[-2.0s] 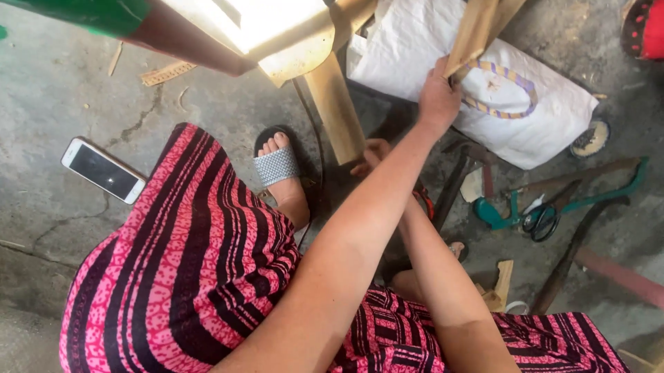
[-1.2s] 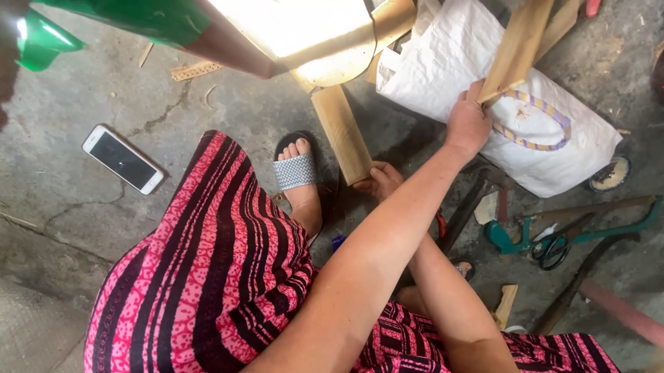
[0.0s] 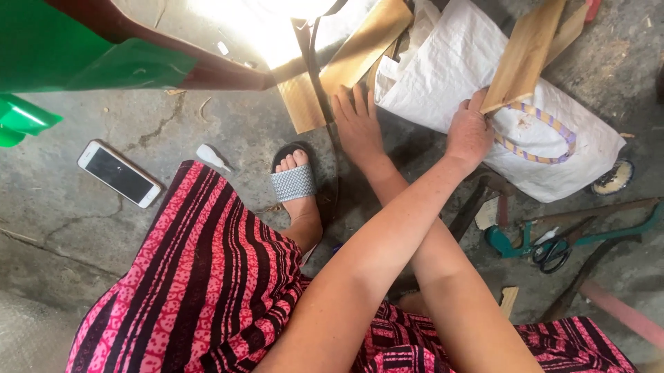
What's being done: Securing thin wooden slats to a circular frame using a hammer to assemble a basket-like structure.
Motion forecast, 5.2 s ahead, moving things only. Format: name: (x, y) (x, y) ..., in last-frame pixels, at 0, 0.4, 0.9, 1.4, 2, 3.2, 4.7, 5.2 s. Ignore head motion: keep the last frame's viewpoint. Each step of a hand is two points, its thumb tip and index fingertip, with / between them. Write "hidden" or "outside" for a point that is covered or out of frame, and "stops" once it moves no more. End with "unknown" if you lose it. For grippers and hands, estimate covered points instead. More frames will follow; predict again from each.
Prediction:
purple-striped hoop with attached wooden slats: (526, 88) (530, 86) (529, 91) (526, 89) (525, 96) (491, 113) (501, 109) (490, 119)
thin wooden slat: (365, 47) (370, 44) (376, 41) (374, 49) (376, 153) (527, 293) (562, 163) (570, 165)
left hand: (487, 119)/(491, 92) (489, 115)/(493, 89) (481, 120)/(492, 88) (476, 116)/(488, 83) (480, 106)/(490, 82) (479, 134)/(478, 107) (495, 127)/(491, 106) (481, 133)/(475, 110)
right hand: (337, 116)/(333, 95) (333, 111)/(331, 83) (320, 110)/(322, 81) (351, 99)/(345, 110) (367, 192)/(365, 170) (468, 259)/(478, 231) (594, 118)/(589, 133) unknown

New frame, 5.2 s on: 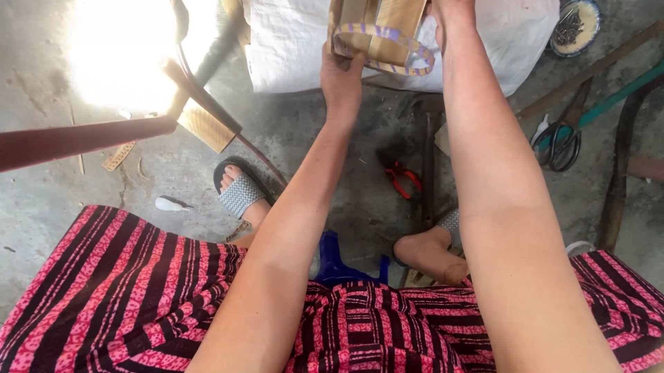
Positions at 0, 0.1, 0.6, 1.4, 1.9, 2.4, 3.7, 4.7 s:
thin wooden slat: (409, 28) (407, 28) (396, 27) (395, 27) (396, 33) (394, 36) stops
left hand: (361, 54)/(347, 36) (360, 55)/(344, 34) (364, 53)/(351, 42) (361, 54)/(349, 52) (367, 51)/(348, 38) (367, 52)/(353, 45) (368, 45)/(351, 35) (370, 47)/(347, 28)

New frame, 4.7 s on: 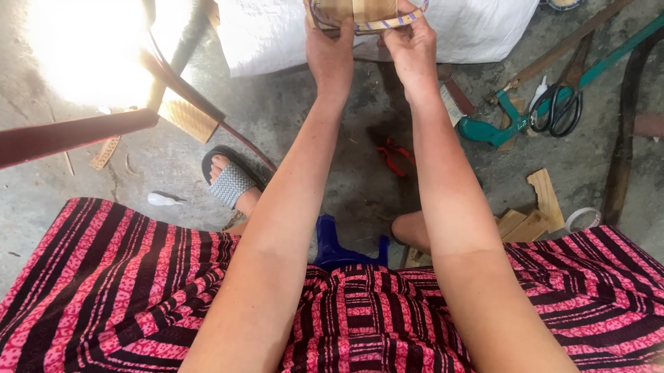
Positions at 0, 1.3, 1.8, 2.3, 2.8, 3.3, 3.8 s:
purple-striped hoop with attached wooden slats: (351, 10) (358, 8) (357, 6) (356, 1) outside (353, 0) outside
thin wooden slat: (375, 9) (374, 8) (374, 4) (371, 0) outside outside outside
left hand: (348, 20)/(322, 1) (365, 28)/(348, 41) (363, 26)/(346, 23) (362, 16)/(342, 10) (362, 16)/(345, 18) (363, 17)/(346, 14) (364, 15)/(348, 19)
right hand: (385, 29)/(386, 5) (384, 17)/(394, 8) (384, 32)/(393, 16) (386, 12)/(391, 9) (386, 10)/(391, 5) stops

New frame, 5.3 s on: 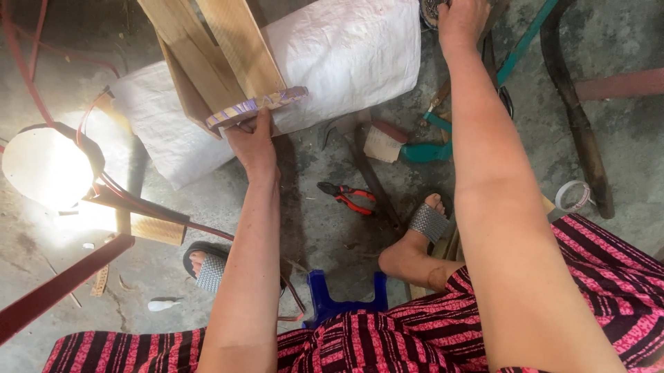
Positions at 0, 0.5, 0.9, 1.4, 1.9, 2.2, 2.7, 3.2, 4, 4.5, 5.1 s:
purple-striped hoop with attached wooden slats: (223, 78) (222, 79) (226, 79) (240, 84) (236, 102) (238, 94) (243, 93) (240, 93) (245, 94) (245, 98) (252, 92)
thin wooden slat: (244, 44) (243, 46) (244, 49) (251, 60) (241, 85) (243, 79) (248, 82) (245, 82) (247, 90) stops
left hand: (265, 105)/(248, 111) (263, 107)/(247, 113) (266, 109)/(250, 116) (263, 109)/(251, 111) (260, 116)/(265, 133) (254, 121)/(246, 125) (255, 120)/(241, 117) (255, 121)/(242, 117) (251, 117)/(242, 116) (251, 117)/(242, 117) (271, 114)/(262, 106)

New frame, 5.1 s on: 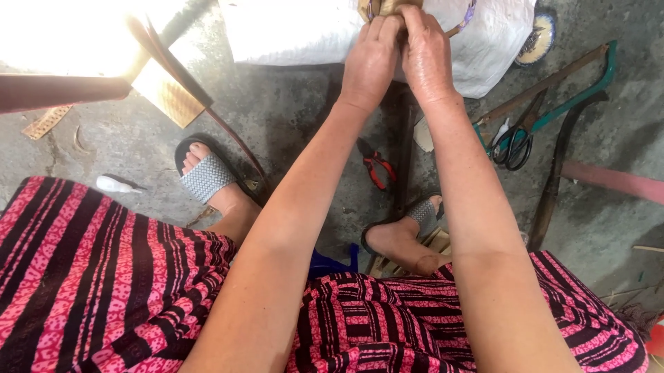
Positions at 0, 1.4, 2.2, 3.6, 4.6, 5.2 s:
thin wooden slat: (399, 4) (393, 14) (398, 14) (398, 19) (399, 11) (398, 11)
claw hammer: (406, 140) (406, 140) (406, 140) (406, 140) (426, 94) (427, 84)
left hand: (394, 41)/(400, 27) (398, 35)/(394, 37) stops
right hand: (407, 34)/(400, 19) (409, 35)/outside (408, 28)/(409, 34) (398, 132)/(412, 123) (410, 101)/(427, 86) (410, 86)/(432, 67)

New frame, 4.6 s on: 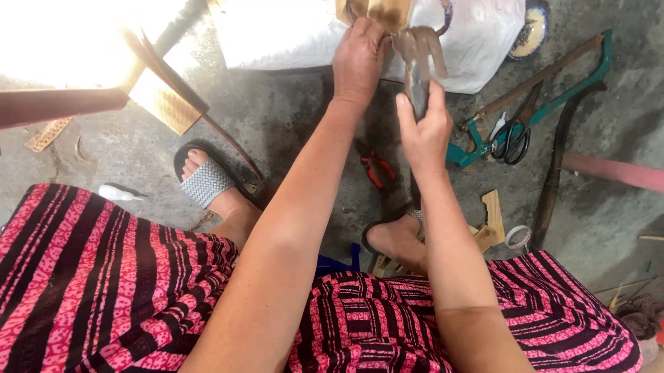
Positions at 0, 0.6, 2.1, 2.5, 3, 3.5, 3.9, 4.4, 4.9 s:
thin wooden slat: (389, 11) (388, 11) (397, 19) (399, 21) (389, 16) (389, 12) stops
claw hammer: (418, 91) (417, 81) (396, 127) (396, 133) stops
left hand: (386, 39)/(384, 38) (386, 39)/(382, 40) (378, 45)/(378, 39) (379, 43)/(376, 41) (377, 39)/(380, 36) (376, 39)/(379, 34) (374, 35)/(380, 25) stops
right hand: (403, 98)/(420, 83) (402, 83)/(423, 64) (387, 130)/(402, 118) (396, 107)/(402, 95) (399, 25)/(410, 7) (397, 24)/(411, 3) (387, 40)/(408, 14) (391, 36)/(405, 13) (392, 33)/(401, 21)

